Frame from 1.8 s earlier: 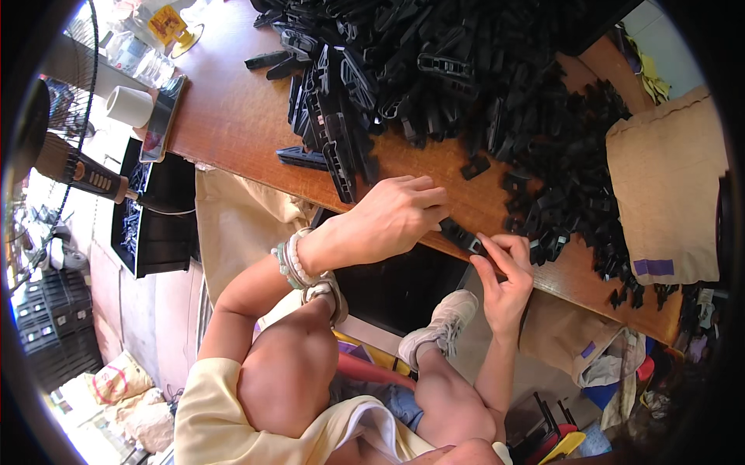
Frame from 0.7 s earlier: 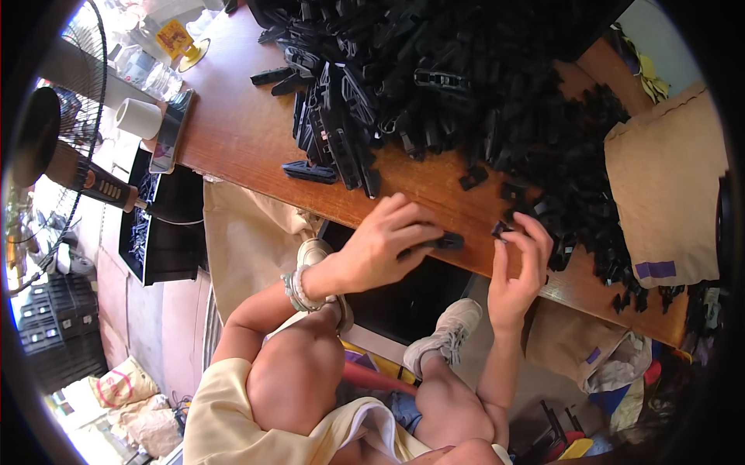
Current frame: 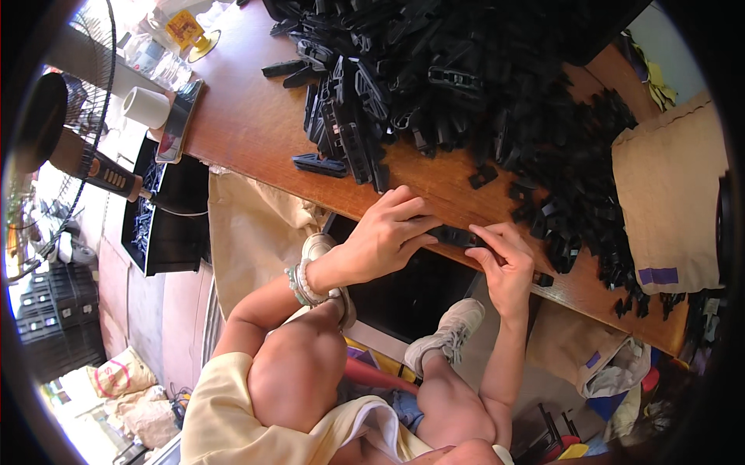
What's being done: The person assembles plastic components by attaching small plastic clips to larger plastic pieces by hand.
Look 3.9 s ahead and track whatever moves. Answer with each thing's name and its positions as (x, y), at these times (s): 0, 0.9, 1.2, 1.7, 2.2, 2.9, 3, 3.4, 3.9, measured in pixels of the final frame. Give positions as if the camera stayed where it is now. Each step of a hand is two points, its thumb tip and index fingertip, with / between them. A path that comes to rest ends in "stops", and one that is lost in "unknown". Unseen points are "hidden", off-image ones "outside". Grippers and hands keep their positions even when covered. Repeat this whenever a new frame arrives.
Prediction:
large black plastic piece: hidden (418, 180) (450, 222) (453, 242) (448, 243) hidden hidden hidden hidden
small black plastic clip: (544, 279) (521, 270) (501, 237) (485, 254) (470, 248) hidden hidden hidden hidden
large black plastic piece: (376, 166) (376, 166) (376, 166) (376, 166) (376, 166) (412, 219) (432, 217) (439, 224) (454, 224)
small black plastic clip: (482, 177) (482, 177) (482, 177) (482, 177) (482, 177) (482, 200) (486, 214) (478, 217) (482, 236)
left hand: (426, 241)/(437, 221) (410, 218)/(422, 200) (431, 259)/(435, 242) (432, 245)/(444, 226) (434, 252)/(446, 234) (407, 227)/(422, 205) (419, 234)/(427, 208) (427, 215)/(443, 190) (436, 227)/(448, 209)
right hand: (465, 251)/(472, 226) (515, 275)/(526, 260) (495, 249)/(506, 238) (483, 264)/(488, 247) (472, 255)/(473, 239) (483, 210)/(486, 194) (483, 218)/(482, 199) (483, 231)/(488, 209) (476, 245)/(482, 224)

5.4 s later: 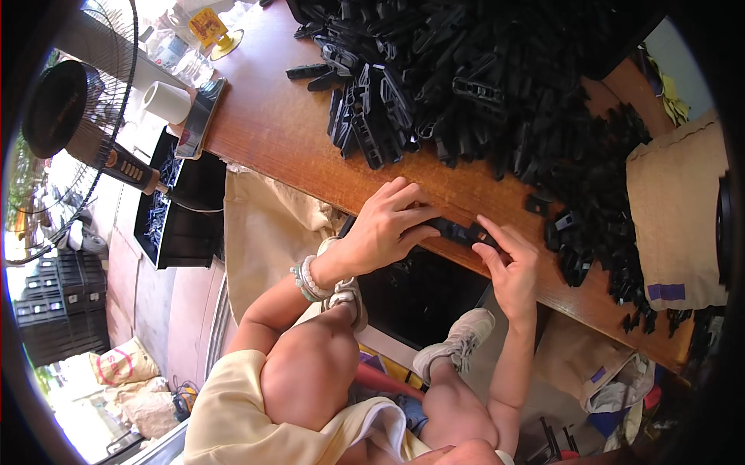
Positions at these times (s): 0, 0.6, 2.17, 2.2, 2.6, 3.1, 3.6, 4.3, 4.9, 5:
large black plastic piece: hidden hidden (448, 233) (449, 233) (451, 241) (462, 245) hidden hidden hidden hidden
small black plastic clip: hidden hidden (486, 220) (488, 219) (527, 210) (485, 254) hidden hidden hidden hidden
large black plastic piece: hidden hidden (387, 160) (387, 160) (387, 160) (387, 160) (389, 160) (446, 238) (450, 233) (454, 233)
small black plastic clip: hidden hidden hidden hidden hidden hidden (535, 222) (532, 214) (477, 233) (481, 241)
left hand: (431, 233)/(438, 211) (439, 238)/(445, 221) (432, 238)/(437, 221) (433, 239)/(439, 222) (435, 246)/(443, 227) (441, 245)/(450, 229) (396, 178)/(394, 158) (436, 249)/(440, 231) (438, 239)/(447, 220) (438, 239)/(447, 220)
right hand: (475, 243)/(478, 215) (462, 245)/(466, 221) (496, 226)/(493, 203) (497, 227)/(495, 204) (523, 224)/(532, 207) (481, 263)/(484, 242) (526, 213)/(533, 205) (532, 208)/(531, 200) (480, 243)/(478, 219) (476, 248)/(478, 223)

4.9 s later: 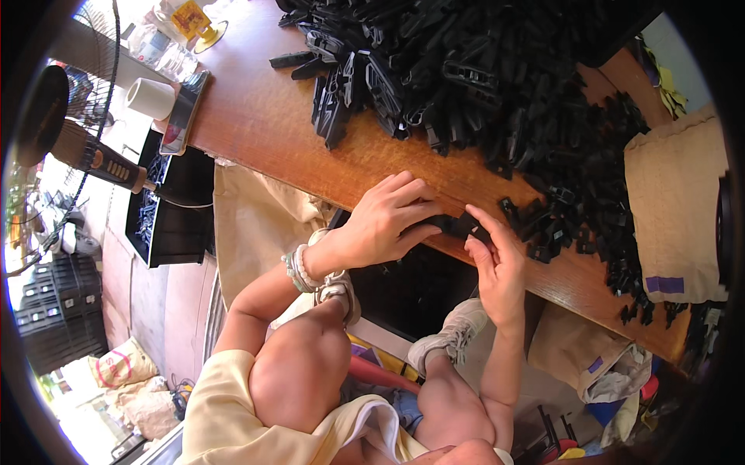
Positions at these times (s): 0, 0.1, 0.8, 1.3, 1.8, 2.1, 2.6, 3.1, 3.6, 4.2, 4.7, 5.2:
large black plastic piece: hidden hidden (438, 131) (440, 142) (455, 184) (455, 205) (460, 240) hidden hidden hidden hidden hidden
small black plastic clip: (509, 212) (509, 212) (509, 212) (513, 203) (505, 224) (498, 224) (485, 250) hidden hidden hidden hidden hidden
large black plastic piece: hidden hidden hidden hidden (462, 208) (463, 207) (463, 207) (458, 208) (469, 208) (469, 242) (463, 243) hidden
small black plastic clip: hidden hidden hidden hidden hidden hidden hidden (538, 252) (541, 257) (495, 254) (482, 249) hidden
large black plastic piece: hidden hidden hidden hidden (443, 146) (443, 146) (443, 146) (443, 146) (443, 146) (443, 146) (443, 146) (451, 175)
left hand: (430, 231)/(438, 211) (429, 231)/(439, 211) (434, 227)/(446, 206) (418, 196)/(438, 178) (435, 214)/(453, 197) (432, 228)/(448, 202) (435, 242)/(448, 224) (435, 217)/(458, 187) (443, 214)/(463, 192) (442, 242)/(459, 224) (441, 250)/(461, 234) (427, 197)/(451, 167)
right hand: (474, 235)/(471, 209) (470, 240)/(471, 214) (474, 246)/(474, 230) (508, 214)/(514, 203) (498, 232)/(497, 211) (488, 235)/(501, 212) (477, 261)/(484, 237) (520, 261)/(528, 254) (538, 262)/(547, 255) (487, 266)/(494, 241) (474, 262)/(479, 236) (547, 256)/(557, 242)

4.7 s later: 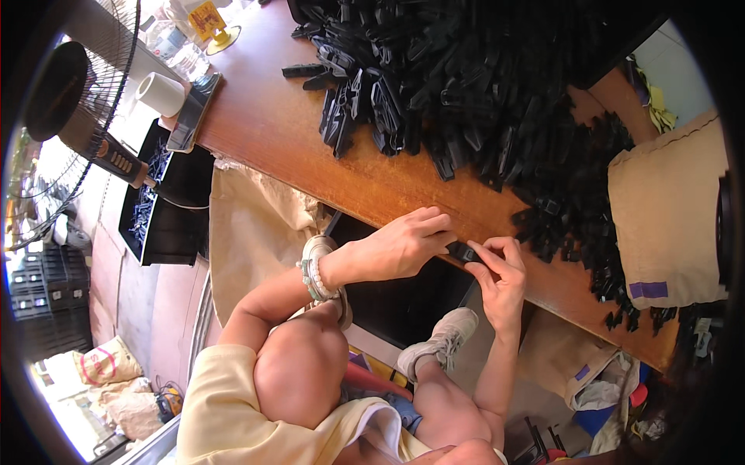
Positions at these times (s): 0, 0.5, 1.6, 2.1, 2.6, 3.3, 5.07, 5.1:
large black plastic piece: (440, 158) (446, 185) (459, 253) (452, 256) hidden hidden hidden hidden
small black plastic clip: hidden (540, 255) (485, 265) (468, 262) hidden hidden hidden hidden
large black plastic piece: hidden hidden (453, 148) (453, 148) (464, 204) (465, 247) hidden hidden
small black plastic clip: hidden hidden (502, 235) (502, 235) (516, 243) (488, 258) hidden hidden
left hand: (434, 256)/(453, 240) (423, 205)/(445, 178) (442, 255)/(453, 238) (443, 266)/(456, 242) (441, 245)/(462, 225) (445, 247)/(460, 232) (435, 247)/(444, 229) (435, 247)/(445, 229)
right hand: (465, 267)/(470, 243) (533, 263)/(543, 250) (484, 279)/(491, 262) (475, 269)/(477, 255) (515, 250)/(518, 235) (481, 269)/(487, 247) (477, 263)/(486, 248) (478, 263)/(488, 248)

